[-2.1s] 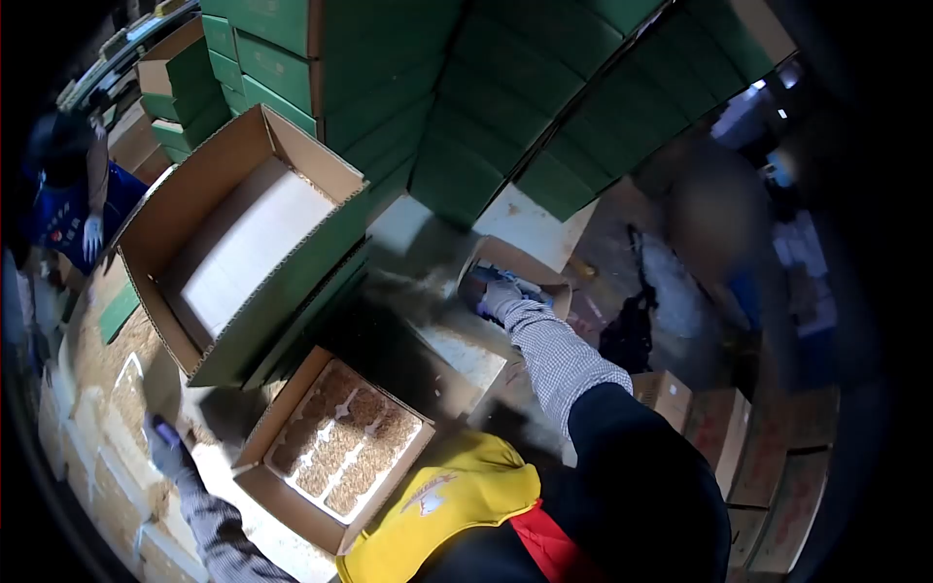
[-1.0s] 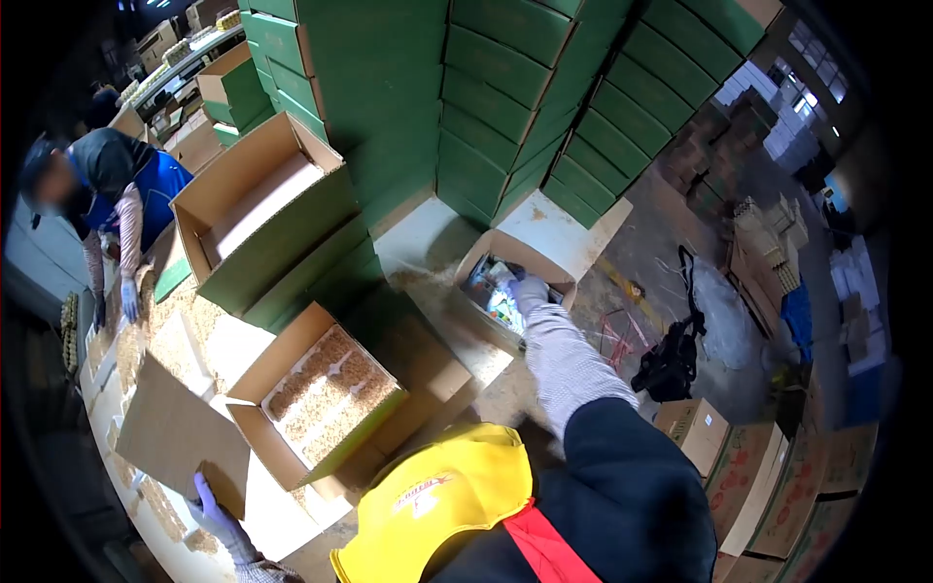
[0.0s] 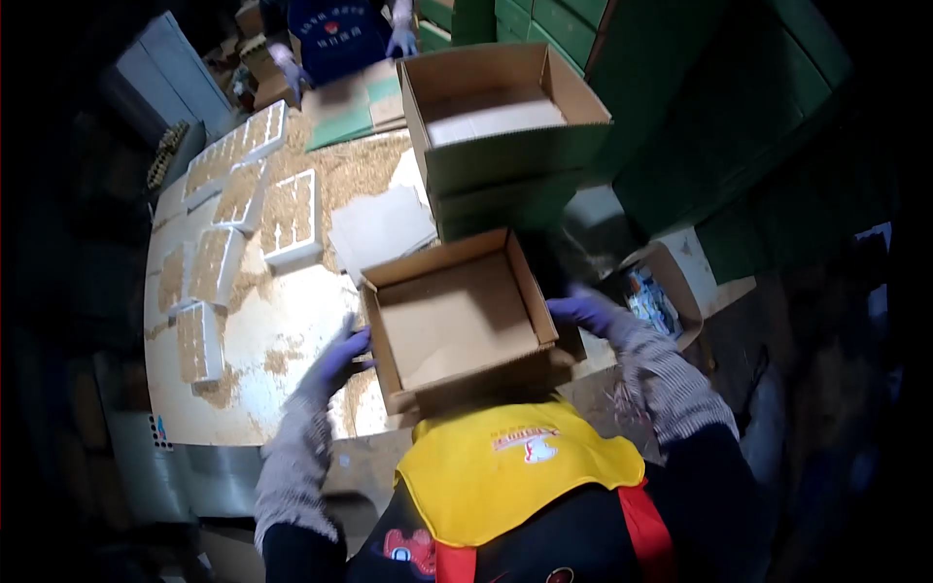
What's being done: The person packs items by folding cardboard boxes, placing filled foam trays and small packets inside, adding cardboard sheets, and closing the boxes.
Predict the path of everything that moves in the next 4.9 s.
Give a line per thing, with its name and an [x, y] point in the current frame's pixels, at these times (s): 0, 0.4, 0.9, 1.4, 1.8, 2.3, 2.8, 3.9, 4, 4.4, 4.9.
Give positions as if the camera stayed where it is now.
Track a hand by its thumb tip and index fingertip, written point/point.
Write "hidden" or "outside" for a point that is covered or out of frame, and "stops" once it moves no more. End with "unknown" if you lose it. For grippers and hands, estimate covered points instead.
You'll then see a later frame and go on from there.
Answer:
green cardboard box: [459, 321] [402, 317] [494, 67] [504, 81] stops
green cardboard box: hidden hidden [547, 280] [484, 320] [483, 328] [487, 340] [458, 346] [477, 330] [476, 329] [449, 315] [449, 324]
filled white foam tray: [292, 219] [292, 219] [292, 219] [292, 219] [292, 219] [292, 219] [292, 219] [271, 289] [257, 304] [286, 306] [448, 319]
cardboard sheet: [455, 318] [395, 338] [504, 58] [505, 77] stops
left hand: [374, 337]/[361, 321] [342, 358]/[351, 351] [411, 90]/[409, 95] [416, 409]/[418, 369] [363, 303]/[348, 267] [456, 405]/[450, 355] [436, 340]/[458, 321] [267, 325]/[280, 317] [254, 350]/[266, 335] [214, 349]/[215, 361] [396, 335]/[373, 329]
right hand: [542, 308]/[540, 311] [545, 282]/[552, 239] [578, 156]/[567, 138] [559, 356]/[551, 336] [579, 285]/[560, 278] [551, 344]/[553, 333] [546, 399]/[536, 336] [538, 293]/[526, 273] [532, 280]/[528, 258] [495, 243]/[496, 225] [501, 257]/[500, 239]

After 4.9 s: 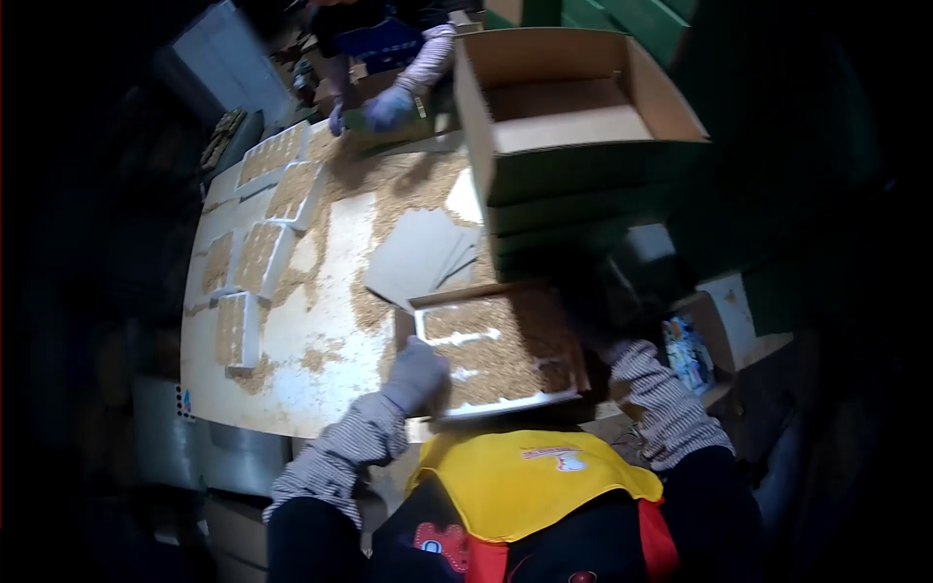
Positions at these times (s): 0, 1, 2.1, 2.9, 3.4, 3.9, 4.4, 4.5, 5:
green cardboard box: [493, 354] [498, 379] [498, 379] [503, 361] [268, 129] [557, 56] [561, 62] [548, 60] [560, 62]
green cardboard box: hidden hidden hidden hidden [581, 373] [581, 373] [581, 373] [581, 373] [512, 360]
filled white foam tray: [493, 351] [519, 378] [519, 378] hidden hidden hidden hidden hidden hidden
cardboard sheet: [415, 258] [408, 256] [469, 334] [501, 366] hidden hidden hidden hidden hidden
left hand: [440, 359]/[417, 349] [405, 241]/[404, 244] [431, 409]/[444, 399] [454, 379]/[446, 374] [256, 195]/[290, 182] [507, 90]/[519, 100] [493, 89]/[505, 75] [465, 84]/[501, 87] [448, 407]/[452, 379]
right hand: [552, 297]/[553, 278] [673, 324]/[679, 323] [550, 355]/[542, 311] [544, 373]/[570, 334] [652, 147]/[646, 130] [679, 161]/[687, 117] [664, 152]/[669, 132] [649, 153]/[673, 130] [584, 415]/[583, 392]

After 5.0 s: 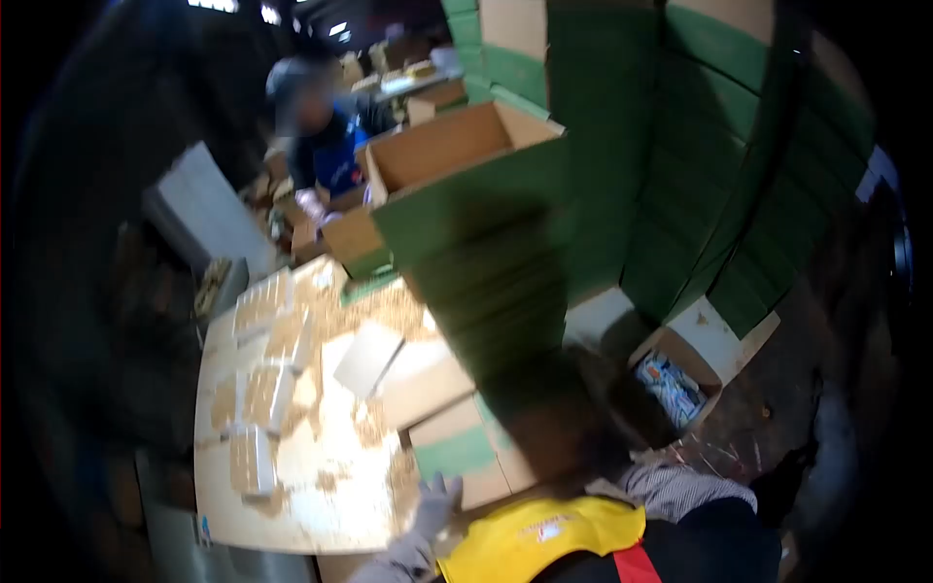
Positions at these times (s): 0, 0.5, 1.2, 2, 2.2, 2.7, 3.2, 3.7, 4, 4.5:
green cardboard box: [503, 445] [479, 399] [505, 444] [483, 425] [468, 432] [453, 426] [496, 418] [511, 475] [493, 432] [491, 436]
filled white foam tray: [252, 461] [252, 461] [252, 461] [252, 461] [252, 461] [257, 470] [327, 470] [489, 416] [492, 430] [492, 438]
cardboard sheet: [426, 388] [426, 388] [426, 388] [426, 388] [426, 388] [426, 388] [426, 388] [426, 388] [426, 388] [399, 385]
left hand: [456, 499]/[453, 474] [398, 403]/[384, 380] [442, 468]/[440, 440] [423, 408]/[430, 411] [379, 431]/[382, 431] [263, 491]/[268, 492] [316, 519]/[316, 521] [450, 444]/[448, 433] [432, 428]/[427, 425] [409, 397]/[413, 407]
right hand: [585, 474]/[578, 454] [566, 385]/[559, 377] [571, 491]/[555, 441] [510, 383]/[507, 346] [484, 385]/[483, 352] [480, 384]/[483, 357] [537, 378]/[539, 355] [542, 378]/[543, 362] [542, 373]/[544, 359] [672, 384]/[678, 382]

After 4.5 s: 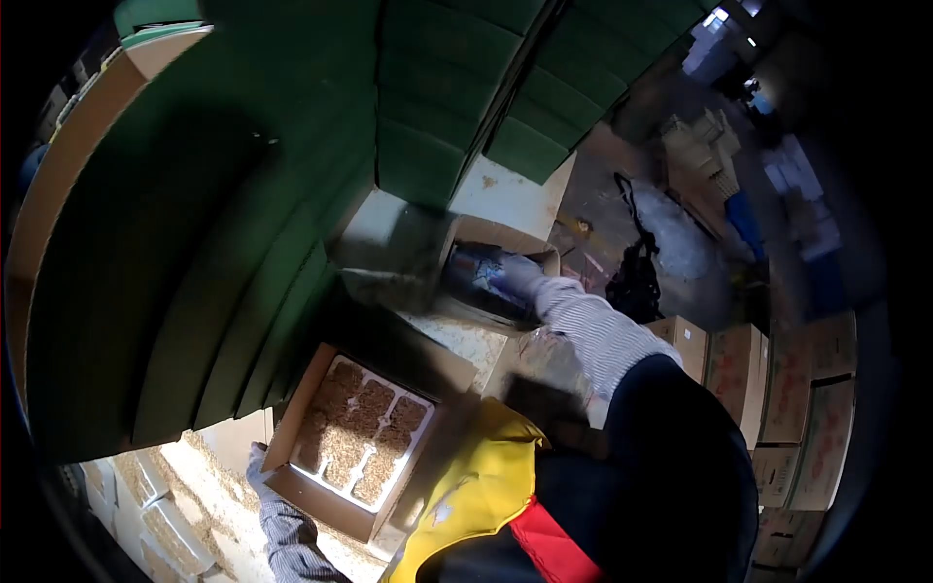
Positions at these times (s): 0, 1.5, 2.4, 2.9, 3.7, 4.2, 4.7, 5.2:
green cardboard box: [357, 437] [357, 437] [365, 428] [297, 536] [100, 231] stops
green cardboard box: hidden hidden hidden [447, 537] [447, 537] [401, 581] [384, 542] [375, 523]
cardboard sheet: [236, 442] [264, 523] [361, 444] [304, 562] hidden hidden hidden hidden
left hand: [253, 446]/[265, 449] [290, 564]/[287, 564] [329, 471]/[324, 471] outside/[309, 569] [253, 479]/[245, 459] [339, 554]/[311, 532] [402, 522]/[368, 505] [346, 518]/[331, 499]
right hand: [492, 270]/[497, 264] [376, 460]/[338, 452] [348, 392]/[327, 377] [350, 243]/[331, 154] [413, 341]/[384, 284] [440, 384]/[409, 388] [400, 453]/[374, 450] [481, 473]/[427, 444]

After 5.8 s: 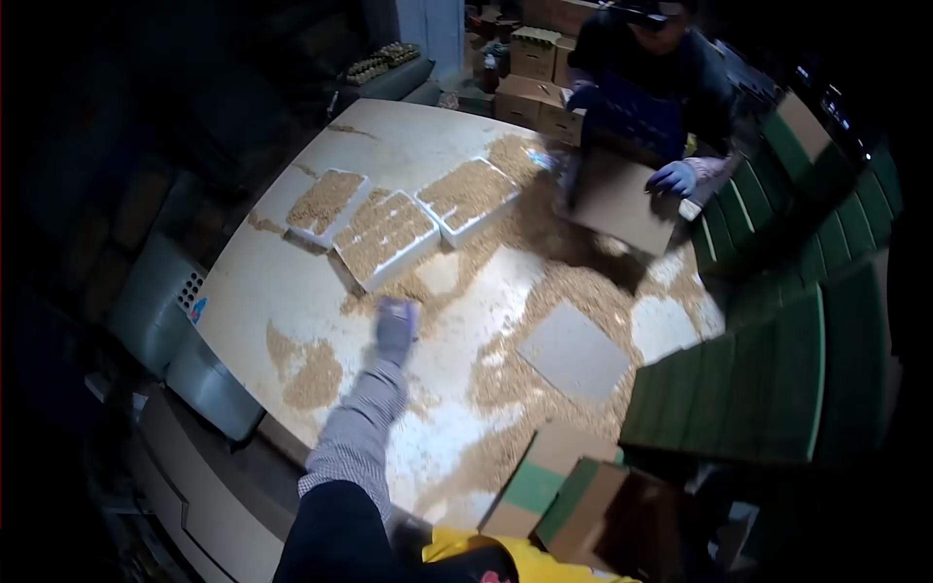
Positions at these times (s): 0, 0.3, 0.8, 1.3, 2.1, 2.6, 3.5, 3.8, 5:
green cardboard box: [615, 517] [599, 502] [631, 524] [622, 572] [619, 527] [619, 527] [619, 527] [613, 533] hidden
filled white foam tray: [385, 239] [384, 239] [408, 372] [647, 529] [610, 518] [610, 518] hidden hidden hidden
cardboard sheet: [574, 351] [574, 351] [574, 351] [574, 351] [581, 355] [580, 373] [622, 519] [598, 527] hidden
left hand: [411, 321]/[403, 321] [361, 271]/[362, 279] [371, 423]/[388, 402] [607, 562]/[597, 556] [599, 337]/[604, 326] [584, 415]/[595, 393] [623, 574]/[638, 572] [594, 550]/[609, 537] unknown
right hand: [723, 485]/[745, 456] [713, 454]/[733, 430] [712, 506]/[734, 476] [697, 521]/[717, 488] [704, 563]/[716, 551] [709, 546]/[719, 542] [742, 574]/[749, 555] [670, 539]/[662, 530] unknown

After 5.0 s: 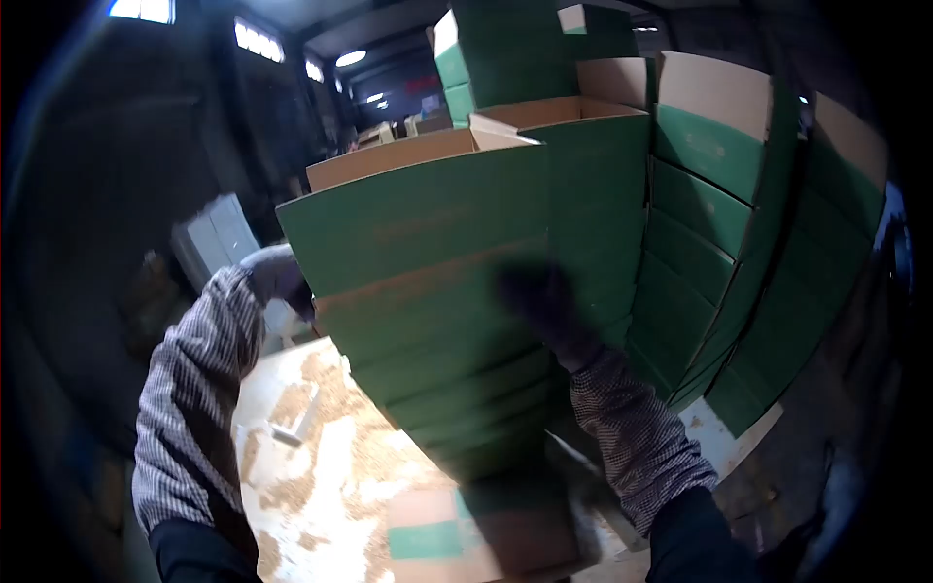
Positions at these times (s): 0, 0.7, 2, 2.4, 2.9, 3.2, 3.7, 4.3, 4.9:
green cardboard box: [415, 211] hidden hidden hidden hidden hidden [333, 309] [333, 309] hidden
green cardboard box: [481, 528] [481, 528] [481, 528] [481, 528] [481, 528] [481, 528] [481, 528] [483, 529] [401, 538]
stack of cardboard sheets: hidden hidden hidden hidden hidden hidden [246, 555] [317, 478] [317, 478]
left hand: [275, 225]/[293, 240] outside unknown
right hand: [524, 279]/[512, 252] [384, 580]/[386, 569] unknown

